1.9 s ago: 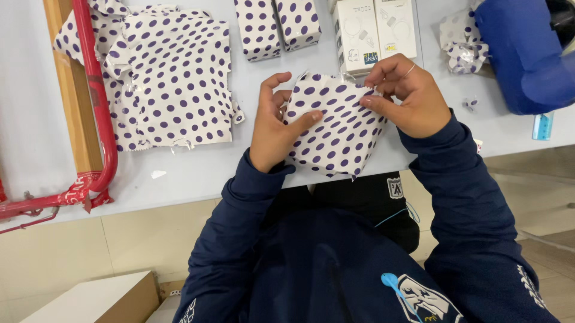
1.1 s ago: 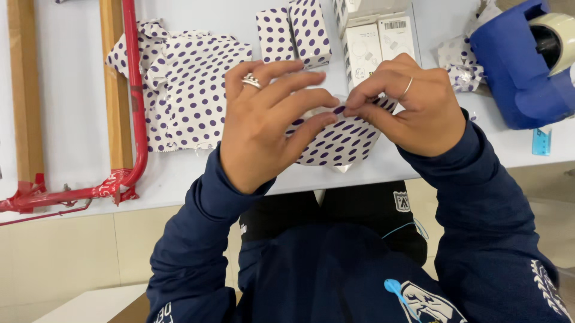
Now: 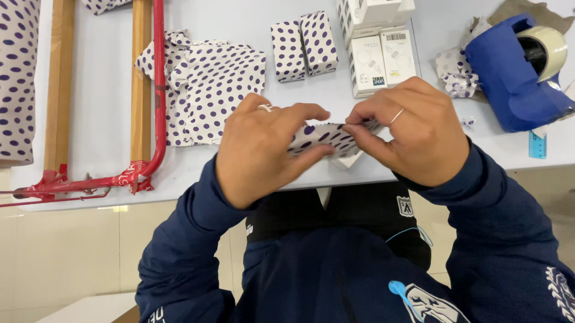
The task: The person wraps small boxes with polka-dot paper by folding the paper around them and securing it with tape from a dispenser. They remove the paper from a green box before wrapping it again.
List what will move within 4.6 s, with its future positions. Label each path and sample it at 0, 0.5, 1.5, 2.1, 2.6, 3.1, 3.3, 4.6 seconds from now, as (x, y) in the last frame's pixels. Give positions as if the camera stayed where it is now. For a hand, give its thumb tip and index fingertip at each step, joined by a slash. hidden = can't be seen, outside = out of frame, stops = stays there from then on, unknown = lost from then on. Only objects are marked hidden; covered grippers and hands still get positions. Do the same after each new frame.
polka-dot wrapping paper sheet: (322, 139) (315, 136) (306, 85) (310, 85) (306, 85) (241, 63) outside outside
left hand: (337, 148)/(322, 114) (269, 147)/(235, 161) (252, 144)/(209, 106) (265, 153)/(262, 139) (257, 148)/(254, 143) (226, 156)/(173, 145) (224, 156)/(202, 143) (232, 153)/(223, 154)
right hand: (344, 121)/(357, 120) (365, 136)/(385, 96) (364, 102)/(368, 101) (367, 104)/(369, 103) (365, 106)/(366, 101) (311, 60)/(295, 34) outside outside

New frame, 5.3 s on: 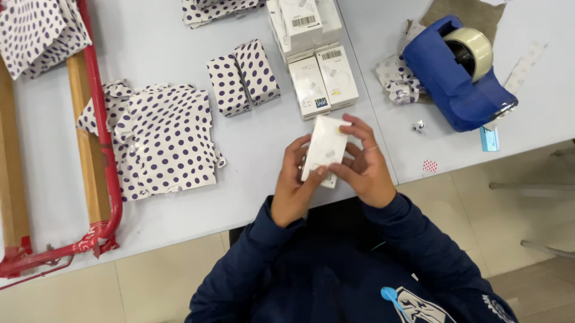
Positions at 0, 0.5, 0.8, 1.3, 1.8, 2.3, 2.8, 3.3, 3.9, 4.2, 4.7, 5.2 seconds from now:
small white light bulb box: (325, 149) (332, 77) stops
polka-dot wrapping paper sheet: (227, 85) (223, 85) (227, 126) (259, 184) (253, 204) (258, 212) (264, 217) (263, 238) (266, 232) (271, 159) (261, 148) (254, 154)
left hand: (322, 168)/(309, 136) (259, 116)/(243, 100) (239, 152)/(211, 134) (279, 201)/(251, 171) (256, 215)/(268, 173) (277, 235)/(278, 188) (279, 232)/(284, 192) (262, 235)/(298, 209) (270, 241)/(294, 213) (278, 152)/(282, 129) (288, 165)/(274, 125) (285, 172)/(272, 136)
right hand: (330, 166)/(342, 129) (337, 73)/(337, 60) (282, 148)/(291, 101) (268, 208)/(263, 162) (269, 204)/(264, 187) (272, 196)/(272, 198) (281, 185)/(284, 190) (287, 209)/(260, 206) (289, 219)/(271, 208) (289, 141)/(282, 131) (275, 143)/(271, 133) (265, 147)/(265, 149)

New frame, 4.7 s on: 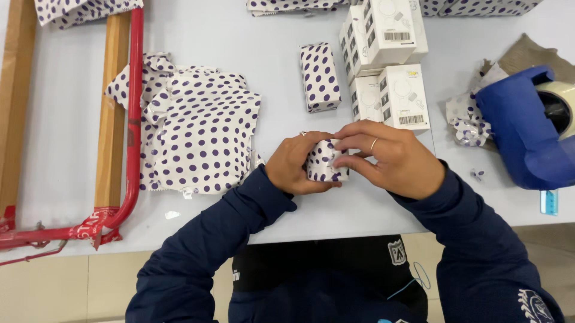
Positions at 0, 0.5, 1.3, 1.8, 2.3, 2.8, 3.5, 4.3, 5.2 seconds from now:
polka-dot wrapping paper sheet: (327, 161) (323, 166) (303, 129) (298, 109) (308, 114) (309, 114) (304, 108) (298, 110) (283, 110)
left hand: (341, 184)/(335, 137) (336, 191)/(329, 148) (282, 105)/(291, 100) (286, 112)/(284, 89) (332, 149)/(295, 95) (326, 157)/(291, 93) (318, 153)/(288, 90) (291, 114)/(283, 96) (302, 122)/(306, 108)
right hand: (338, 158)/(336, 146) (327, 160)/(326, 162) (316, 160)/(321, 111) (331, 128)/(307, 111) (325, 129)/(325, 89) (323, 125)/(323, 112) (319, 127)/(322, 115) (312, 153)/(316, 132) (319, 122)/(321, 114)

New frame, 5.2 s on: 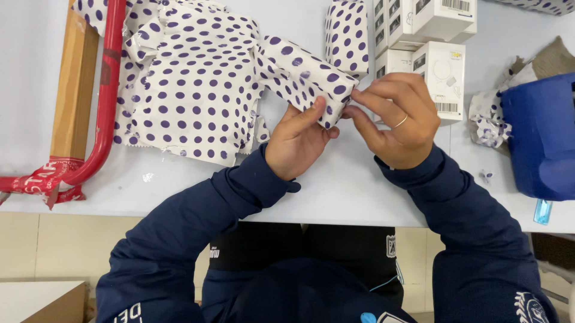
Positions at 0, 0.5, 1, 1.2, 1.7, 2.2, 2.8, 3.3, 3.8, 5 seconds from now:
polka-dot wrapping paper sheet: (305, 79) (311, 78) (304, 83) (300, 76) (301, 70) (308, 76) (318, 154) (207, 111) (208, 106) (197, 114)
small white light bulb box: hidden hidden hidden hidden hidden (355, 63) (340, 80) (328, 95) (459, 108) (452, 92)
left hand: (324, 97)/(331, 81) (325, 102)/(328, 88) (331, 100)/(321, 91) (302, 84)/(309, 83) (303, 90)/(284, 51) (295, 86)/(282, 115) (257, 180)/(197, 119) (230, 135)/(229, 103) (228, 140)/(248, 92) (360, 86)/(352, 60)
right hand: (347, 100)/(353, 91) (349, 113)/(350, 115) (340, 115)/(342, 119) (330, 126)/(333, 129) (337, 147)/(352, 102) (378, 90)/(385, 54) (347, 111)/(332, 93) (343, 118)/(349, 86) (402, 163)/(470, 128) (421, 116)/(468, 79)

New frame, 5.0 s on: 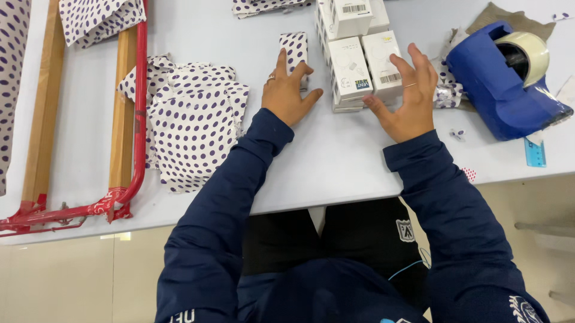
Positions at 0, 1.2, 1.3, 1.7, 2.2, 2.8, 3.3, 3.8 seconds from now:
polka-dot wrapping paper sheet: (293, 56) (296, 160) (297, 152) (296, 138) (296, 143) (294, 136) (275, 100) (295, 92)
left hand: (320, 91)/(309, 74) (280, 158)/(294, 120) (281, 152)/(296, 117) (282, 125)/(298, 105) (285, 126)/(296, 108) (282, 126)/(279, 111) (260, 90)/(283, 82) (286, 70)/(297, 61)
right hand: (365, 96)/(391, 58) (316, 148)/(324, 141) (314, 138)/(322, 131) (308, 137)/(295, 110) (301, 146)/(304, 129) (308, 147)/(310, 145) (325, 127)/(336, 131) (296, 85)/(301, 83)

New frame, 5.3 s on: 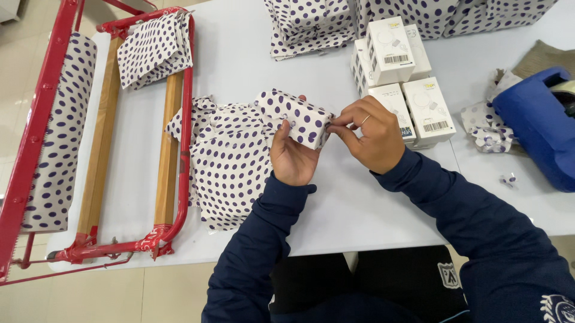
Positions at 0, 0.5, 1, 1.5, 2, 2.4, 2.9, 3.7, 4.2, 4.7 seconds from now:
polka-dot wrapping paper sheet: (295, 118) (293, 120) (302, 124) (293, 124) (296, 123) (296, 128) (362, 92) (230, 155) stops
small white light bulb box: hidden hidden hidden hidden hidden (315, 137) (300, 154) (192, 253) (231, 223) (408, 124)
left hand: (283, 120)/(298, 104) (285, 122)/(299, 107) (291, 121)/(308, 115) (284, 121)/(294, 115) (276, 117)/(299, 110) (295, 121)/(286, 106) (299, 156)/(302, 134) (184, 277)/(191, 223) (223, 222)/(239, 191) (358, 141)/(339, 116)
right hand: (330, 124)/(337, 123) (326, 127)/(327, 120) (333, 133)/(330, 132) (329, 127)/(329, 127) (326, 140)/(345, 144) (340, 123)/(332, 120) (439, 52)/(420, 38) (227, 183)/(231, 178) (235, 157)/(240, 156) (417, 128)/(432, 101)

